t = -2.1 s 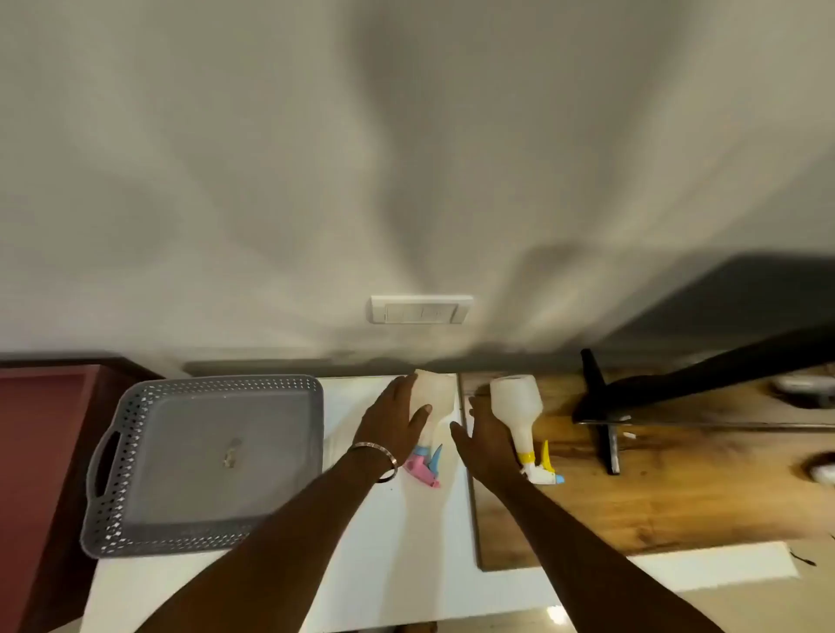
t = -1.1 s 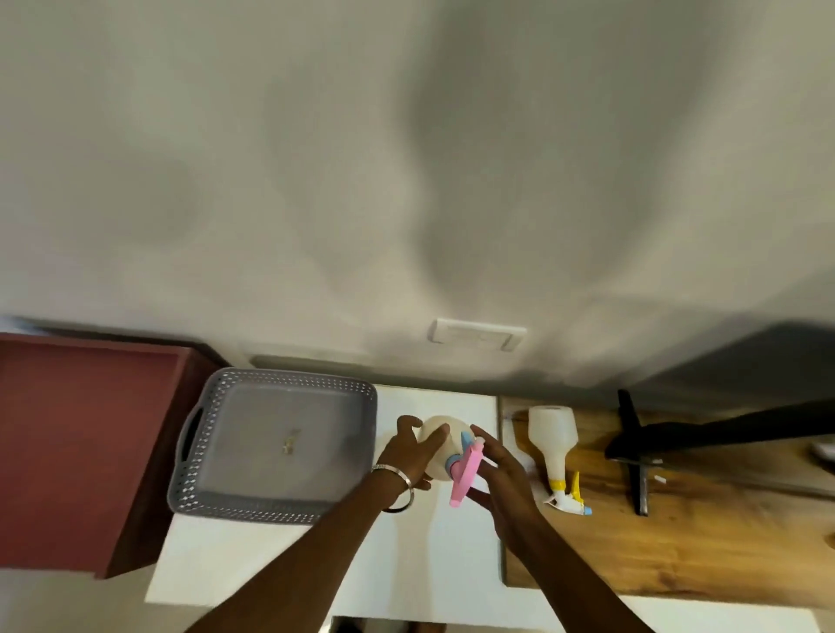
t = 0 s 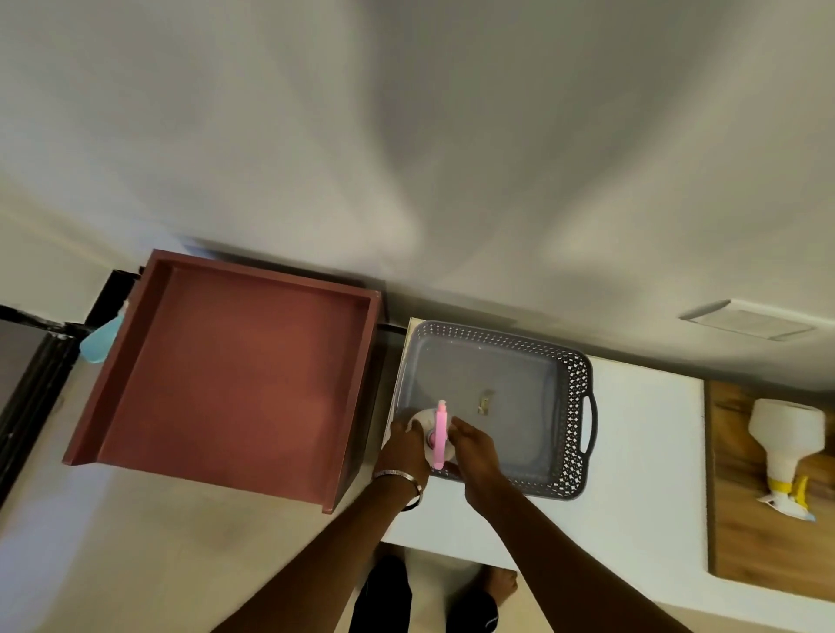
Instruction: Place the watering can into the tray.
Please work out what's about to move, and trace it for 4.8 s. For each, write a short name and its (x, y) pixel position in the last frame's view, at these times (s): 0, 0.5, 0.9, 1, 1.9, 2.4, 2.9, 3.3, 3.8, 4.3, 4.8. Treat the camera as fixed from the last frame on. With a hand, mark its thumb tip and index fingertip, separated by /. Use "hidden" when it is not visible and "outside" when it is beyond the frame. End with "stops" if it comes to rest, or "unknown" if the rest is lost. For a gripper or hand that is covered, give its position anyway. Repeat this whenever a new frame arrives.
spray bottle with yellow trigger and blue tip: (785, 439) (785, 439) (785, 439) (785, 439) (793, 433) (765, 434) (751, 437) (634, 387) (478, 350) (445, 363) (447, 359)
left hand: (432, 443)/(424, 421) (411, 415)/(417, 413) (532, 355)/(540, 347) (616, 377)/(625, 377) outside/(819, 422) (792, 451)/(751, 400) (772, 430)/(730, 431) (648, 381)/(611, 369) (473, 329)/(458, 330) (444, 354)/(437, 356) (435, 342)/(433, 353)
right hand: (451, 429)/(439, 426) (482, 427)/(481, 417) (707, 446)/(693, 436) (785, 468)/(770, 453) (829, 456)/(807, 450) (816, 451)/(797, 439) (807, 454)/(797, 423) (677, 398)/(665, 380) (491, 348)/(493, 331) (461, 364)/(463, 350) (465, 367)/(456, 353)

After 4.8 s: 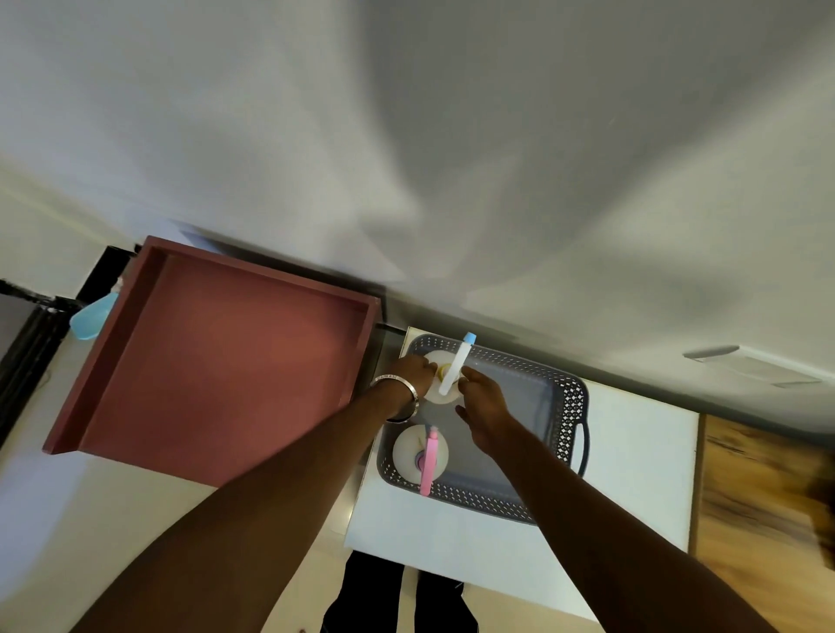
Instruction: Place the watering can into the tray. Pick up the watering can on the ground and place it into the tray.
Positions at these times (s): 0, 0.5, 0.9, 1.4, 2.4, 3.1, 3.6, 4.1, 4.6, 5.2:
left hand: (433, 361)/(429, 370) (383, 414)/(384, 413) outside outside outside outside outside outside outside outside
right hand: (461, 387)/(453, 371) (472, 418)/(484, 390) outside/(451, 550) outside outside outside outside outside outside outside

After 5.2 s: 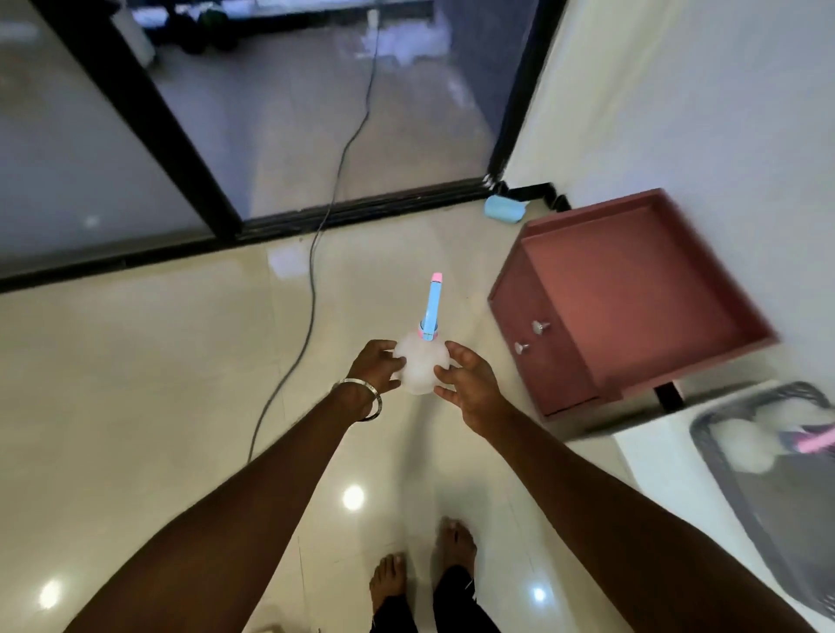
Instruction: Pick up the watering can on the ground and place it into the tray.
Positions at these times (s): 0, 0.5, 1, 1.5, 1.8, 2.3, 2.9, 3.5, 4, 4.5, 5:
spray bottle with blue head: (421, 359) (709, 449) outside outside outside (801, 506) (790, 504) stops
left hand: (404, 362)/(399, 348) (684, 431)/(696, 422) outside outside outside outside/(833, 504) (831, 530)/(820, 499) outside/(830, 501) outside (818, 557)/(737, 484) (438, 606)/(360, 562)
right hand: (433, 366)/(436, 346) (757, 473)/(764, 452) outside outside outside outside outside/(834, 495) outside outside outside (528, 597)/(532, 471)

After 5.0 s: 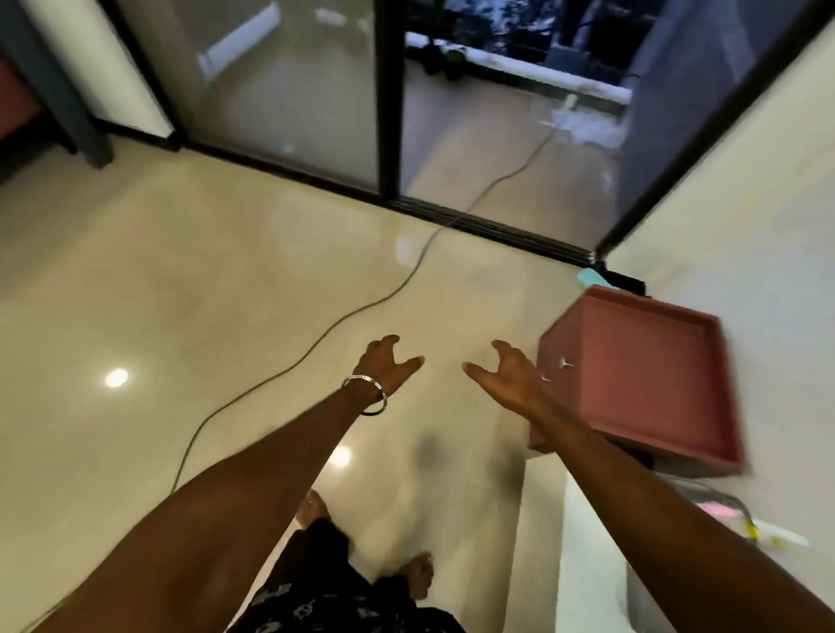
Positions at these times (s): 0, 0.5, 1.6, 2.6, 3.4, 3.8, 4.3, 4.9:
spray bottle with all-white head and yellow collar: hidden (278, 461) (278, 461) (245, 430) (244, 314) (333, 281) (502, 349) (753, 562)
left hand: (423, 360)/(396, 340) (203, 332)/(188, 338) (244, 459)/(233, 460) (211, 425)/(211, 416) (206, 290)/(216, 293) (300, 252)/(303, 260) (486, 317)/(493, 323) (791, 542)/(800, 545)
right hand: (464, 362)/(494, 342) (279, 339)/(304, 315) (268, 441)/(265, 425) (235, 404)/(236, 408) (246, 284)/(240, 290) (338, 258)/(337, 265) (523, 351)/(515, 359) outside/(799, 613)

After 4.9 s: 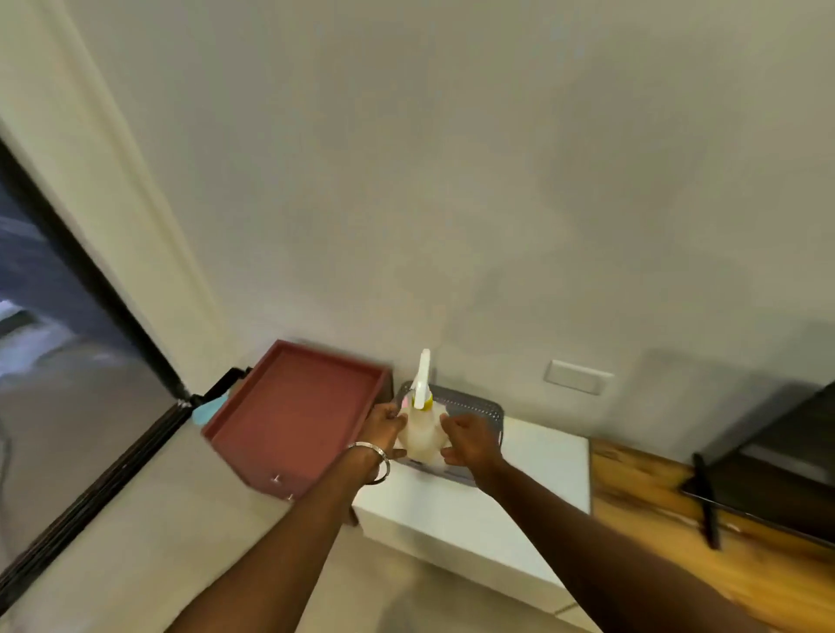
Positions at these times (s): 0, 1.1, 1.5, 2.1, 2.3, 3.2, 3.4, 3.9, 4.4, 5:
spray bottle with all-white head and yellow collar: (423, 429) (458, 389) (453, 407) (450, 416) stops
left hand: (405, 416)/(407, 411) (446, 384)/(446, 378) (441, 397)/(441, 397) (438, 407)/(441, 411) (439, 404)/(441, 408) (456, 379)/(452, 365) (463, 404)/(457, 382) (512, 541)/(503, 492) outside outside
right hand: (444, 418)/(440, 433) (468, 380)/(469, 378) (461, 397)/(464, 399) (459, 410)/(458, 411) (458, 409)/(457, 410) (466, 388)/(478, 380) (478, 417)/(490, 405) (546, 575)/(584, 563) outside outside

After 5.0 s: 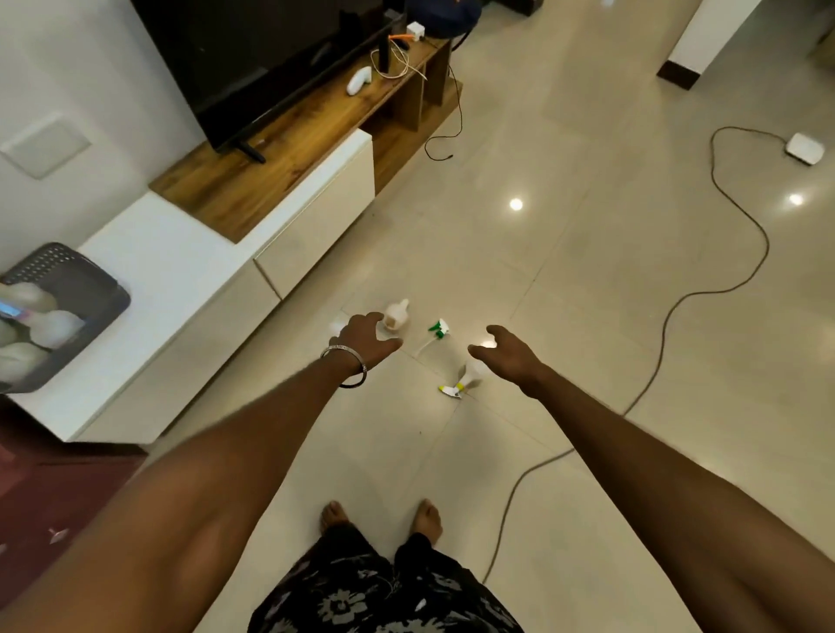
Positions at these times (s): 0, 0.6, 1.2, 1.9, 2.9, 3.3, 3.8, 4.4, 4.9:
spray bottle with white head and yellow tip: (472, 373) (472, 373) (472, 373) (475, 371) (468, 347) (454, 308) (406, 257) (203, 240) (15, 267)
left hand: (405, 342)/(384, 320) (421, 295)/(406, 283) (455, 348)/(448, 341) (463, 366)/(470, 359) (459, 331)/(464, 327) (442, 289)/(448, 285) (383, 247)/(393, 234) (158, 237)/(157, 226) outside
right hand: (471, 345)/(490, 326) (471, 302)/(485, 297) (484, 354)/(496, 353) (476, 370)/(492, 360) (484, 338)/(481, 343) (472, 297)/(466, 297) (428, 245)/(416, 250) (211, 215)/(202, 223) outside/(7, 243)

